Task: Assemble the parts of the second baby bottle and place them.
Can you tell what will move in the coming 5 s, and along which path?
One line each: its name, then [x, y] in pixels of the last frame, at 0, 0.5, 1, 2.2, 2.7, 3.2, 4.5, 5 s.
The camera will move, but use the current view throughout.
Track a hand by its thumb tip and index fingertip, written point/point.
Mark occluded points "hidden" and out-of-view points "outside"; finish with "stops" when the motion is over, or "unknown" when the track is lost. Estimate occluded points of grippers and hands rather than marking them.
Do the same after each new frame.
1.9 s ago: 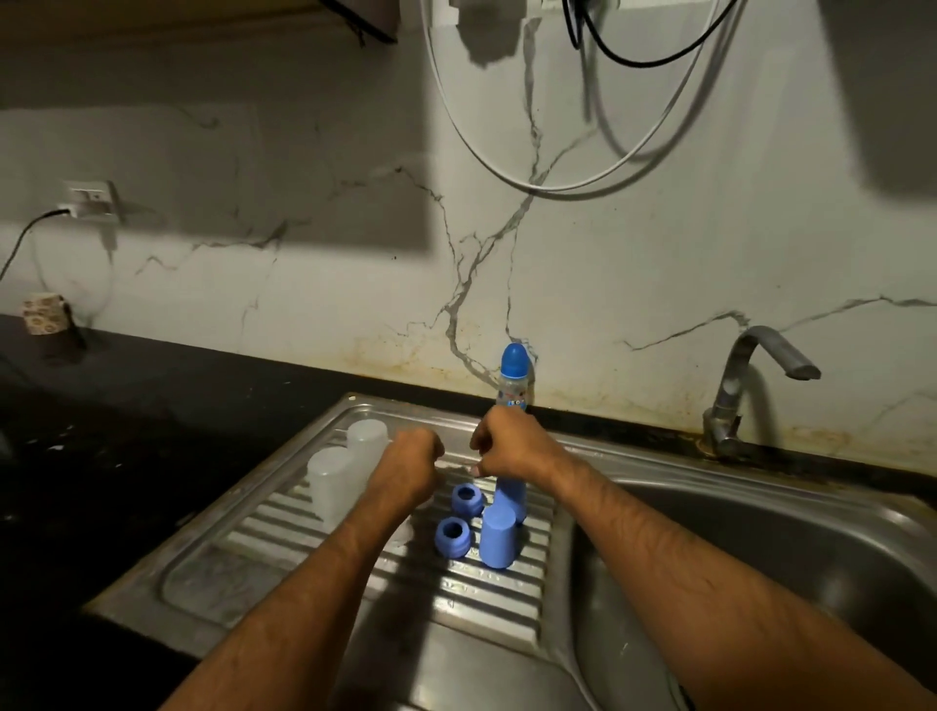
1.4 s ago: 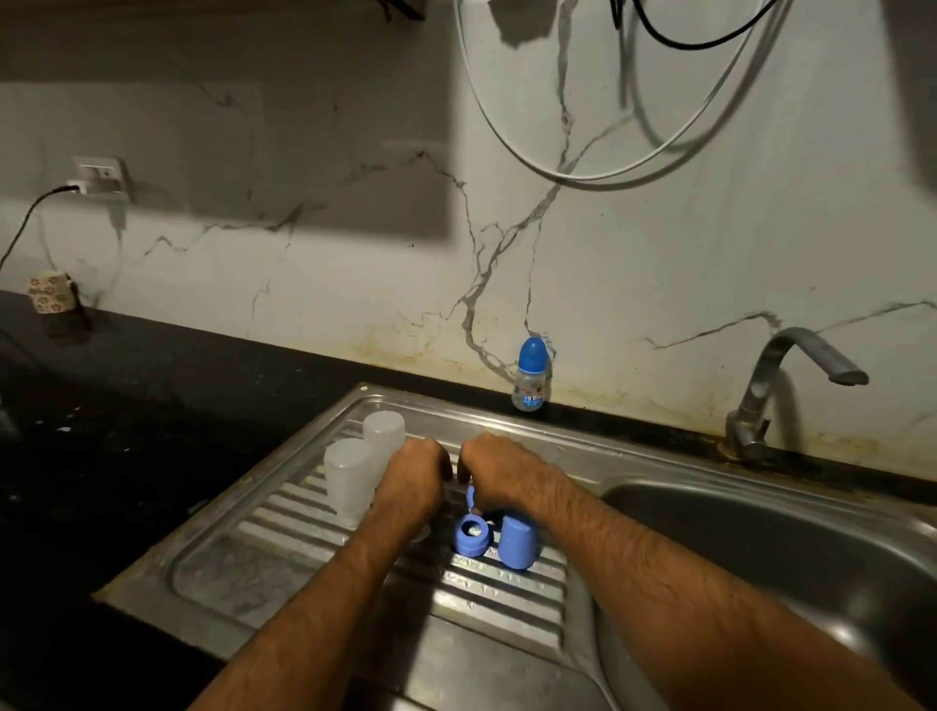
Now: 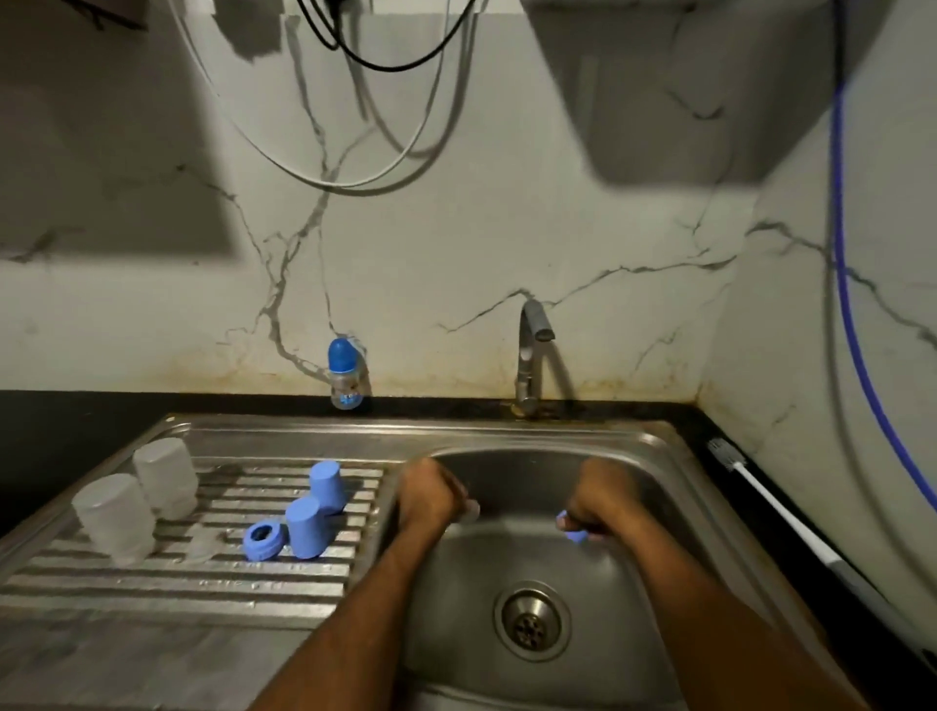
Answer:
light blue screw ring: [572, 526] [527, 507] [517, 481] [521, 470] [527, 492] [526, 486] [509, 477] [512, 490]
clear silicone nipple: [468, 510] [487, 495] [495, 485] [529, 475] [531, 485] [538, 482] [526, 477] [530, 486]
left hand: [476, 498]/[463, 493] [481, 504]/[494, 492] [493, 482]/[493, 483] [517, 470]/[524, 467] [519, 488]/[537, 489] [521, 471]/[528, 477] [513, 492]/[516, 486] [511, 485]/[513, 493]
right hand: [560, 516]/[575, 515] [523, 511]/[527, 488] [511, 496]/[518, 467] [523, 483]/[523, 468] [538, 463]/[539, 473] [533, 485]/[533, 469] [526, 475]/[527, 463] [521, 488]/[520, 476]

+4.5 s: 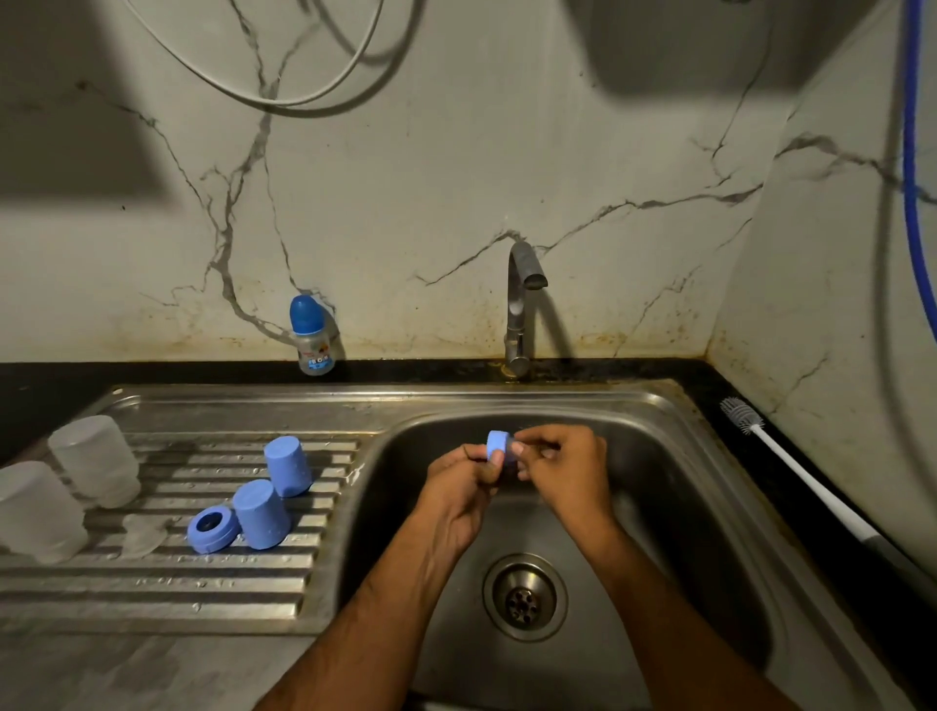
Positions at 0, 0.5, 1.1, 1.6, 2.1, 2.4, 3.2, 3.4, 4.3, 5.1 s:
light blue screw ring: [498, 447] [501, 461] [509, 465] [511, 467] [365, 424] [231, 428] [166, 441] [180, 419] [594, 397] [595, 445]
clear silicone nipple: [515, 449] [520, 458] [524, 463] [526, 464] [385, 419] [249, 417] [185, 431] [201, 409] [619, 393] [619, 439]
small clear bottle body: [97, 460] [97, 460] [97, 460] [97, 460] [97, 460] [97, 460] [118, 462] [135, 384] [465, 372] [495, 474]
left hand: [502, 466]/[504, 459] [499, 458]/[502, 466] [503, 462]/[507, 471] [487, 455]/[488, 469] [325, 406]/[319, 397] [154, 414]/[145, 398] [126, 438]/[109, 405] [141, 405]/[115, 371] [462, 337]/[441, 350] [508, 490]/[466, 469]
right hand: [516, 447]/[517, 432] [511, 462]/[509, 447] [500, 491]/[503, 439] [504, 483]/[505, 445] [358, 442]/[360, 396] [229, 449]/[225, 400] [164, 455]/[163, 416] [178, 434]/[178, 387] [590, 421]/[592, 377] [593, 458]/[599, 425]

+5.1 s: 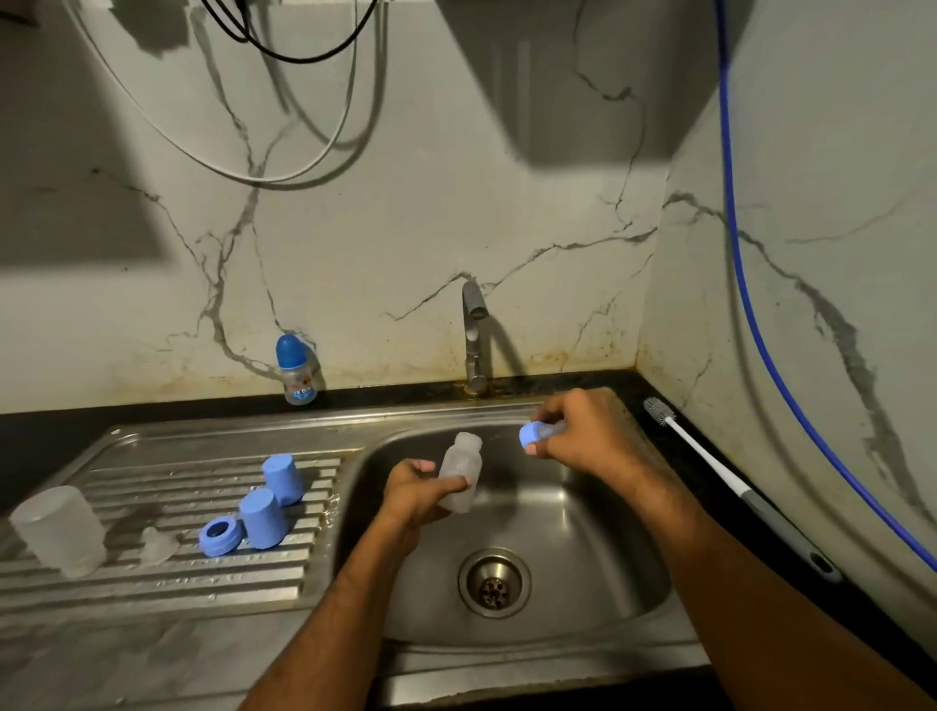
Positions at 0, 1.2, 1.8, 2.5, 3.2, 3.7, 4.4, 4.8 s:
light blue screw ring: [531, 435] [465, 449] [460, 441] [459, 440] [458, 439] [461, 438] stops
clear silicone nipple: [549, 430] [476, 434] [462, 424] [461, 423] [460, 421] [464, 421] [464, 416] [472, 422]
left hand: [469, 482]/[435, 469] [479, 500]/[465, 463] [477, 489]/[460, 453] [477, 486]/[456, 451] [477, 484]/[458, 448] [478, 483]/[459, 448] [485, 487]/[481, 457] [484, 486]/[472, 454]
right hand: [529, 445]/[534, 421] [454, 461]/[466, 438] [443, 465]/[454, 426] [451, 457]/[457, 415] [444, 455]/[453, 412] [454, 451]/[458, 412] [466, 451]/[457, 417] [461, 454]/[467, 425]

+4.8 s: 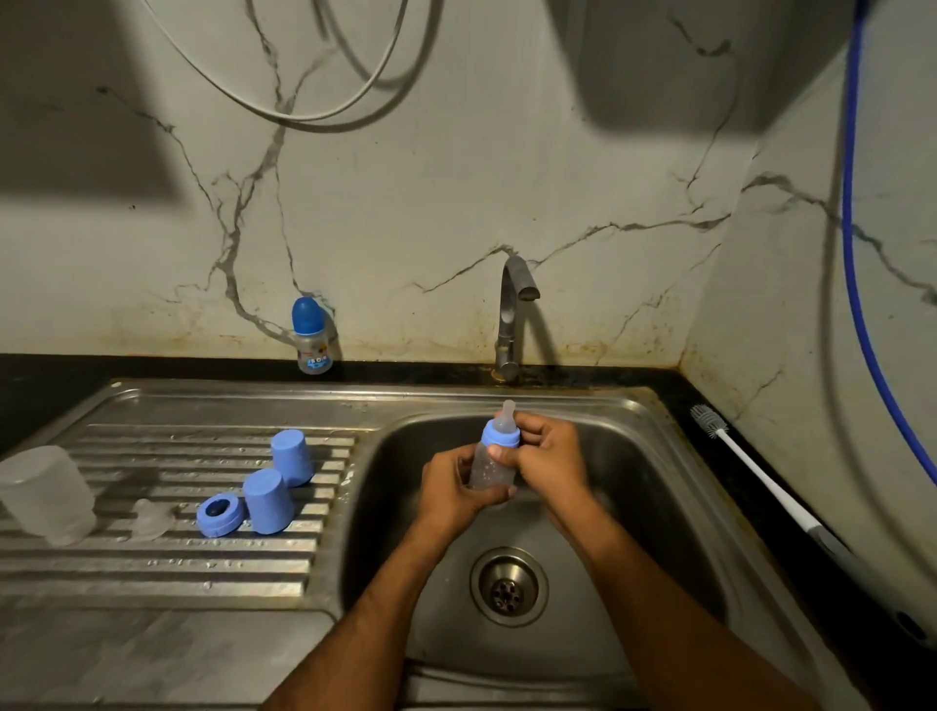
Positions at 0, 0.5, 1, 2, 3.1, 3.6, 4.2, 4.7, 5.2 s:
light blue screw ring: [501, 435] [489, 433] [473, 434] [235, 356] [346, 367] [439, 432] [446, 435] [456, 437] [456, 442]
clear silicone nipple: [507, 416] [496, 415] [476, 413] [232, 330] [345, 342] [437, 412] [450, 414] hidden hidden
small clear bottle body: [492, 468] [474, 464] [469, 465] [238, 392] [350, 402] [440, 461] [442, 465] [449, 464] [450, 466]
light blue bottle cap: [291, 456] [291, 456] [291, 456] [291, 456] [443, 438] [539, 409] [531, 455] [466, 403] [462, 416]
left hand: [515, 489]/[503, 452] [503, 475]/[486, 452] [495, 481]/[470, 451] [270, 407]/[234, 375] [381, 418]/[351, 392] [469, 477]/[438, 443] [467, 478]/[442, 443] [475, 481]/[454, 442] [476, 478]/[456, 440]
right hand: [491, 450]/[500, 418] [473, 446]/[495, 414] [498, 476]/[504, 423] [308, 463]/[319, 405] [439, 442]/[444, 404] [550, 405]/[555, 393] [531, 445]/[538, 434] [473, 401]/[453, 367] [464, 412]/[449, 379]

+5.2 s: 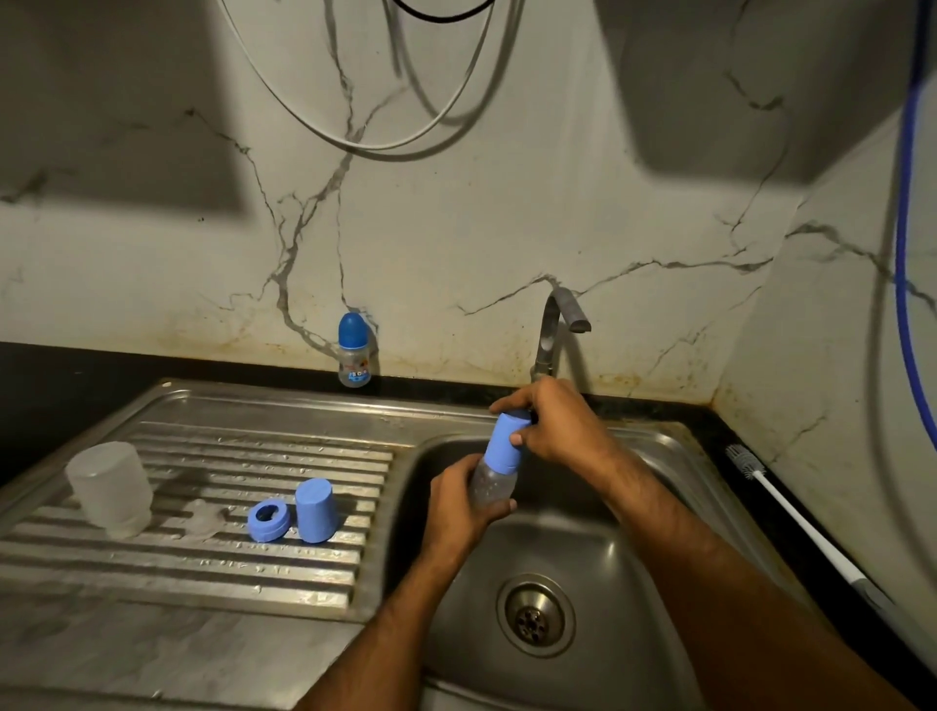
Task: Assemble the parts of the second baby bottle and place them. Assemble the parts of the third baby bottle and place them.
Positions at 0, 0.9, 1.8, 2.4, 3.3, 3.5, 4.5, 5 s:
light blue screw ring: [498, 465] [506, 463] [499, 465] [485, 447] [405, 350] [390, 354] [388, 342] [388, 340]
small clear bottle body: [490, 488] [494, 487] [487, 488] [480, 475] [403, 379] [391, 379] [388, 368] [388, 368]
light blue bottle cap: [507, 440] [515, 443] [509, 439] [494, 420] [406, 327] [389, 333] [387, 324] [388, 324]
left hand: [517, 502]/[497, 463] [518, 505]/[504, 462] [513, 505]/[498, 462] [506, 492]/[485, 449] [399, 374]/[380, 361] [381, 373]/[372, 368] [361, 369]/[346, 352] [267, 458]/[263, 428]
right hand: [510, 436]/[495, 402] [512, 436]/[509, 408] [485, 425]/[520, 426] [497, 443]/[504, 436] [391, 370]/[410, 352] [377, 370]/[393, 355] [371, 374]/[390, 368] [280, 466]/[298, 422]

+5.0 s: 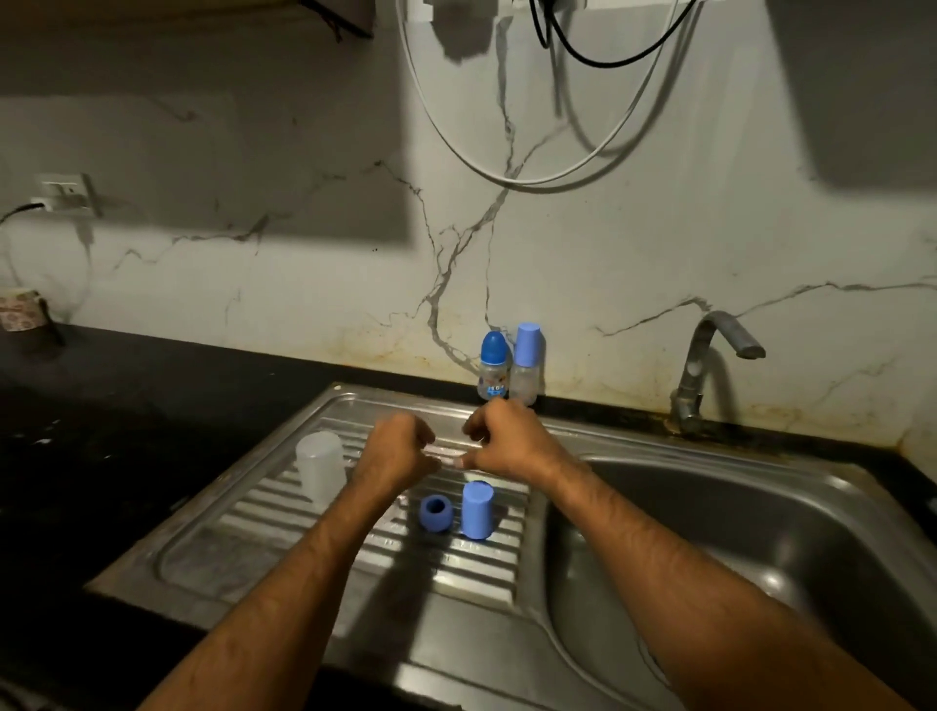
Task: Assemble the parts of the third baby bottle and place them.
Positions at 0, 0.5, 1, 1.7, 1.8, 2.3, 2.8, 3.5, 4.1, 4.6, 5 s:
light blue screw ring: [436, 513] [431, 512] [432, 445] [725, 423] [773, 568] [707, 530] [690, 509] [688, 511] [696, 521] [688, 508] [692, 520]
clear silicone nipple: hidden hidden [406, 430] [667, 411] [642, 537] [666, 547] [682, 511] [709, 507] [717, 517] stops
left hand: [438, 458]/[432, 431] [395, 480]/[399, 474] [404, 422]/[406, 414] [654, 430]/[663, 429] [646, 521]/[634, 510] [656, 547]/[655, 535] [689, 531]/[676, 500] [684, 508]/[674, 484] [697, 517]/[717, 506] [703, 526]/[701, 495] [696, 507]/[692, 515]
right hand: [453, 466]/[463, 429] [426, 520]/[426, 491] [430, 450]/[430, 447] [737, 444]/[723, 416] [754, 542]/[749, 536] [710, 542]/[709, 510] [692, 525]/[697, 485] [692, 529]/[699, 491] [714, 507]/[711, 497] [704, 502]/[708, 497] [698, 518]/[697, 502]

